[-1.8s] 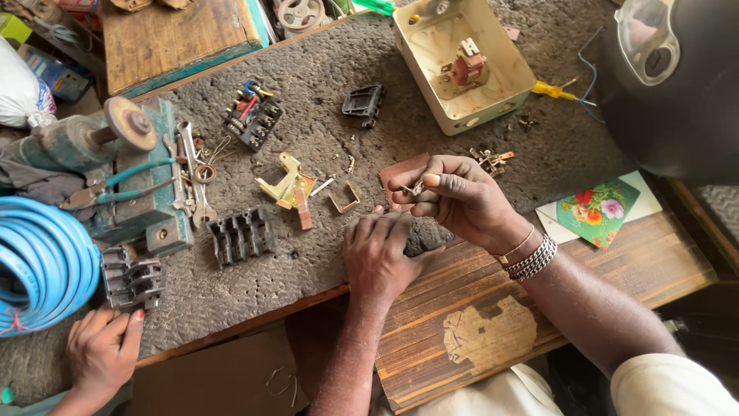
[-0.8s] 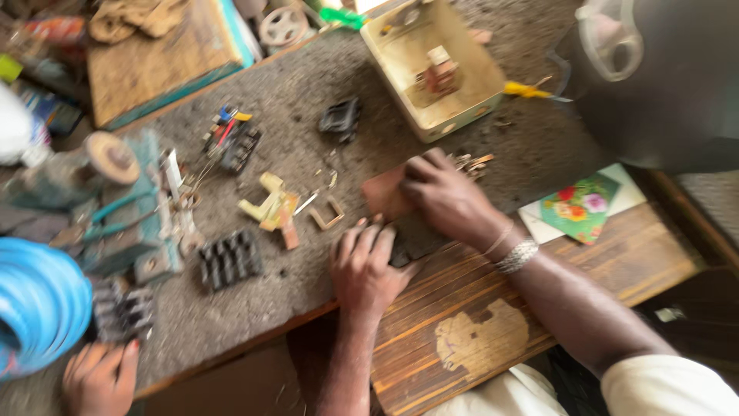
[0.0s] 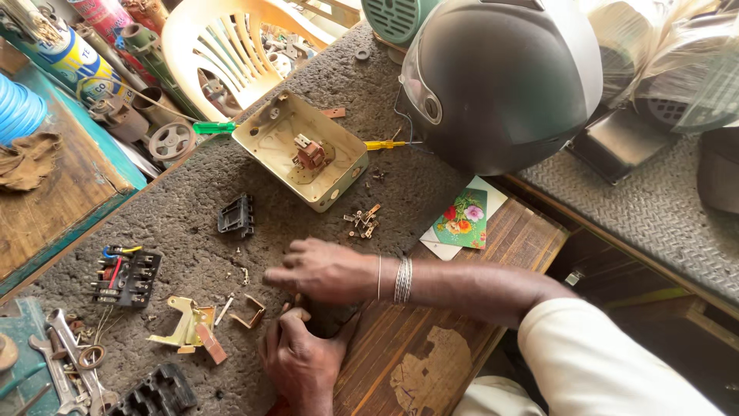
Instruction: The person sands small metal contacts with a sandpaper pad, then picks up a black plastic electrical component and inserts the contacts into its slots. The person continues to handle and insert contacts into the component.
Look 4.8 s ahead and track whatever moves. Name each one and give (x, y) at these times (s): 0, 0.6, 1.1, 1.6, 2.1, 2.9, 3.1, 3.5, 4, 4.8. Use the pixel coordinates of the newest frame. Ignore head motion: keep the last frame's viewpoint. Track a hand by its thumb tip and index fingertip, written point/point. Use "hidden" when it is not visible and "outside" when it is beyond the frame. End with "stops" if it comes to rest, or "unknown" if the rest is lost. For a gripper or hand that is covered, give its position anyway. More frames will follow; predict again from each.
flat C-shaped brass lever: (176, 325) (176, 325) (176, 325) (176, 325) (176, 325) (176, 325) (176, 325) (176, 325) (189, 327) (147, 319)
left hand: (348, 318)/(303, 315) (354, 314)/(308, 316) (352, 311)/(311, 310) (359, 309)/(317, 319) (360, 307)/(310, 307) (363, 313)/(311, 313) (362, 311)/(315, 311) (207, 293)/(175, 303) (208, 308)/(186, 278) (173, 315)/(169, 312)
right hand: (298, 278)/(269, 265) (299, 282)/(283, 261) (298, 279)/(296, 265) (315, 276)/(292, 272) (310, 299)/(293, 289) (342, 227)/(337, 220) (354, 203)/(351, 203) (353, 200)/(356, 199) (374, 181)/(378, 181) (414, 195)/(410, 189)

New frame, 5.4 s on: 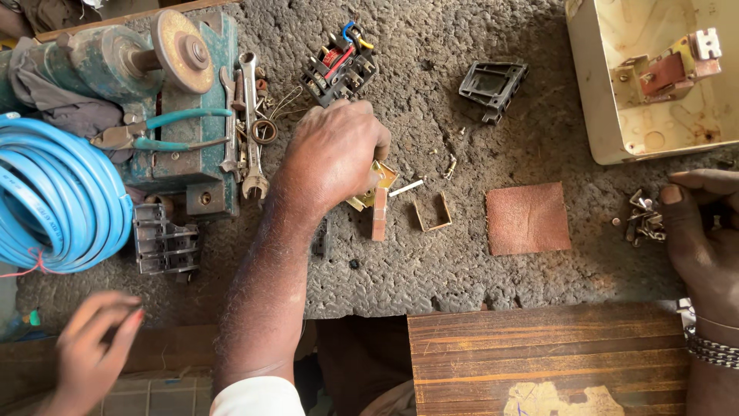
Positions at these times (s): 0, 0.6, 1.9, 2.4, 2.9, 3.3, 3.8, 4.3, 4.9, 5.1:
flat copper contact bar: (379, 214) (379, 214) (384, 209) (388, 201) (419, 191) (425, 197) (432, 203) (458, 203) (511, 242) (534, 256)
flat C-shaped brass lever: (357, 202) (330, 187) stops
bent brass plate bracket: (379, 181) (359, 152) (397, 167) stops
left hand: (371, 183)/(373, 163) (353, 126)/(376, 116) (387, 226)/(366, 184) (369, 203)/(380, 166) (400, 188)/(421, 146) (406, 198)/(421, 153) (412, 205)/(427, 161) (429, 209)/(442, 171) (477, 245)/(481, 229) (489, 258)/(495, 254)
right hand: (670, 199)/(681, 195) (669, 198)/(676, 193) (720, 176)/(720, 175) (700, 180)/(700, 178) (690, 173)/(689, 170) (685, 173)/(683, 172) (686, 172)/(682, 173) (698, 178)/(701, 178) outside (540, 296)/(556, 255)

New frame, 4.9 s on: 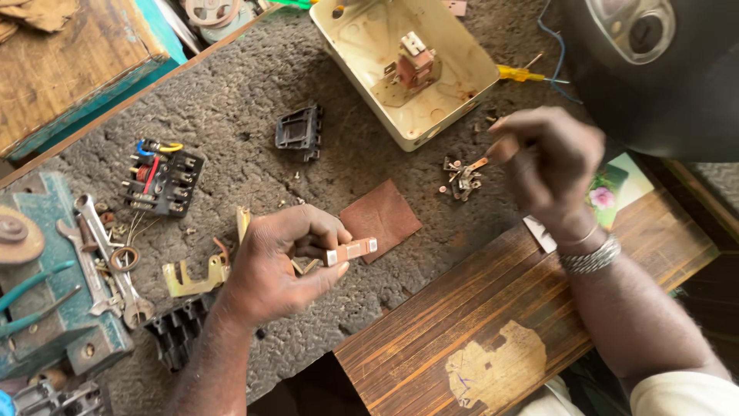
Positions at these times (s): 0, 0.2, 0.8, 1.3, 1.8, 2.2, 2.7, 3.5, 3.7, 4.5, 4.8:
flat copper contact bar: (351, 251) (374, 252) (473, 165) (393, 230) (379, 217) (381, 218) (387, 219) (440, 156) (381, 217) (369, 196) (368, 188)
bent brass plate bracket: (244, 224) (244, 224) (244, 224) (244, 224) (244, 224) (244, 224) (244, 224) (244, 224) (244, 224) (250, 209) (255, 206)
left hand: (343, 263)/(334, 250) (362, 267)/(360, 263) (321, 219)/(309, 222) (373, 249)/(366, 260) (373, 269)/(366, 257) (372, 276)/(370, 265) (375, 272)/(365, 263) (335, 223)/(319, 218) (235, 197)/(211, 180) (266, 206)/(248, 200) (249, 195)/(248, 189)
right hand: (498, 133)/(495, 126) (406, 279)/(395, 241) (472, 180)/(478, 161) (397, 240)/(395, 218) (394, 225)/(383, 209) (386, 226)/(376, 213) (396, 233)/(377, 216) (432, 175)/(433, 129) (398, 216)/(399, 206) (387, 205)/(374, 195) (384, 192)/(377, 187)

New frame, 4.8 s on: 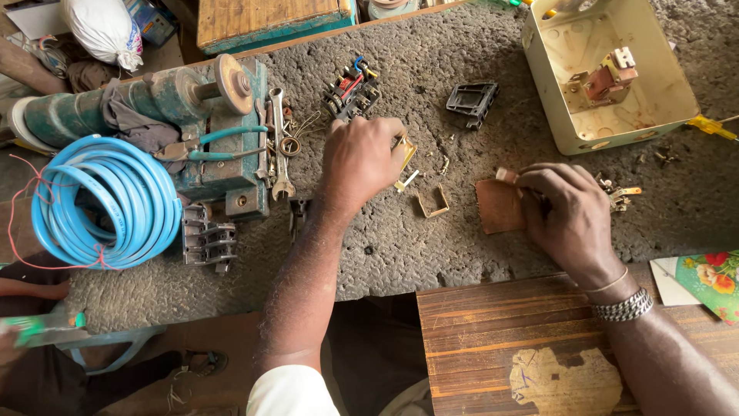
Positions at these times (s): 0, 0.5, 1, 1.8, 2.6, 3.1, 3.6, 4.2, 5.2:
black plastic slotted contact carrier: (471, 102) (471, 102) (471, 102) (471, 102) (471, 102) (471, 102) (471, 102) (467, 111) (552, 135)
flat copper contact bar: (510, 177) (509, 160) (508, 157) (521, 155) (521, 155) (521, 155) (521, 155) (521, 155) hidden
bent brass plate bracket: (404, 153) (409, 142) (421, 147) (489, 197) (490, 186) (428, 149) (432, 150) hidden (425, 151)
small copper contact strip: (628, 192) (628, 192) (628, 192) (628, 192) (628, 192) (628, 192) (628, 192) hidden (603, 158)
left hand: (399, 144)/(399, 139) (407, 132)/(408, 113) (412, 140)/(423, 117) (493, 201)/(484, 188) (513, 225)/(496, 162) (427, 169)/(434, 125) (444, 155)/(447, 115) (456, 132)/(480, 101) (535, 126)/(532, 113)
right hand: (523, 186)/(518, 179) (521, 176)/(519, 158) (513, 191)/(509, 171) (499, 197)/(506, 178) (507, 187)/(515, 166) (499, 192)/(495, 178) (474, 204)/(470, 194) (546, 212)/(541, 184) (600, 170)/(614, 168)

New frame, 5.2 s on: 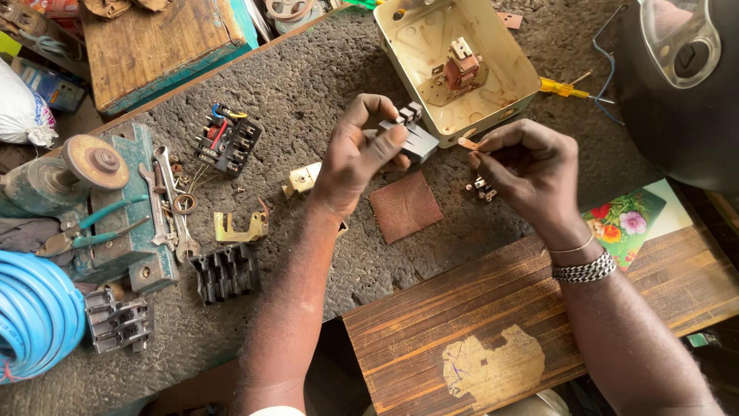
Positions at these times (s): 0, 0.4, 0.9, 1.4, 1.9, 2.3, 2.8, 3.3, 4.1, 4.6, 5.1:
black plastic slotted contact carrier: (412, 136) (422, 123) (445, 152) (455, 161) (443, 149) (451, 167) (456, 175) (451, 175) (446, 193) (444, 188) (445, 162)
small copper contact strip: (469, 144) (461, 145) (473, 138) (503, 133) (487, 132) (458, 156) (466, 158) (460, 153) (452, 173) (448, 168) (426, 137)
left hand: (398, 131)/(396, 117) (409, 139)/(398, 81) (429, 157)/(422, 123) (427, 167)/(446, 121) (430, 156)/(433, 115) (436, 152)/(456, 135) (437, 159)/(460, 152) (433, 155)/(456, 153) (441, 177)/(453, 176) (438, 167)/(452, 169) (416, 160)/(440, 131)
right hand: (473, 154)/(484, 150) (471, 156)/(475, 140) (483, 147)/(488, 140) (509, 144)/(518, 137) (505, 148)/(504, 130) (476, 163)/(477, 150) (483, 162)/(485, 157) (474, 163)/(479, 152) (474, 182)/(462, 175) (460, 178)/(468, 169) (520, 131)/(526, 122)

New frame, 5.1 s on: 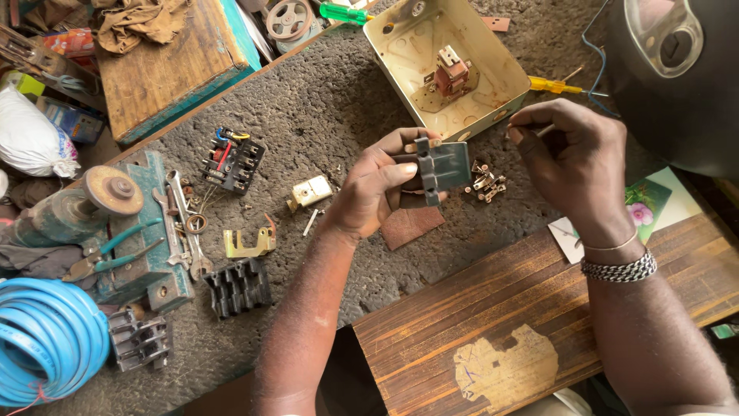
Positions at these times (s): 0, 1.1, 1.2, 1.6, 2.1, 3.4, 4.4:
black plastic slotted contact carrier: (440, 168) (435, 155) (436, 156) (442, 156) (448, 168) (454, 190) (454, 189)
small copper contact strip: (420, 144) (410, 138) (410, 137) (416, 140) (432, 154) (449, 175) (451, 174)
small copper contact strip: hidden (496, 190) (483, 168) (492, 165) (462, 170) (468, 186) (461, 182)
left hand: (412, 168)/(434, 138) (417, 163)/(421, 123) (416, 165)/(425, 122) (419, 162)/(433, 126) (433, 168)/(447, 141) (447, 185)/(459, 166) (452, 190)/(455, 165)
right hand: (514, 131)/(518, 122) (478, 199)/(479, 184) (475, 201)/(476, 183) (499, 162)/(505, 165) (479, 175)/(479, 166) (475, 176)/(479, 172) (469, 175)/(477, 172)

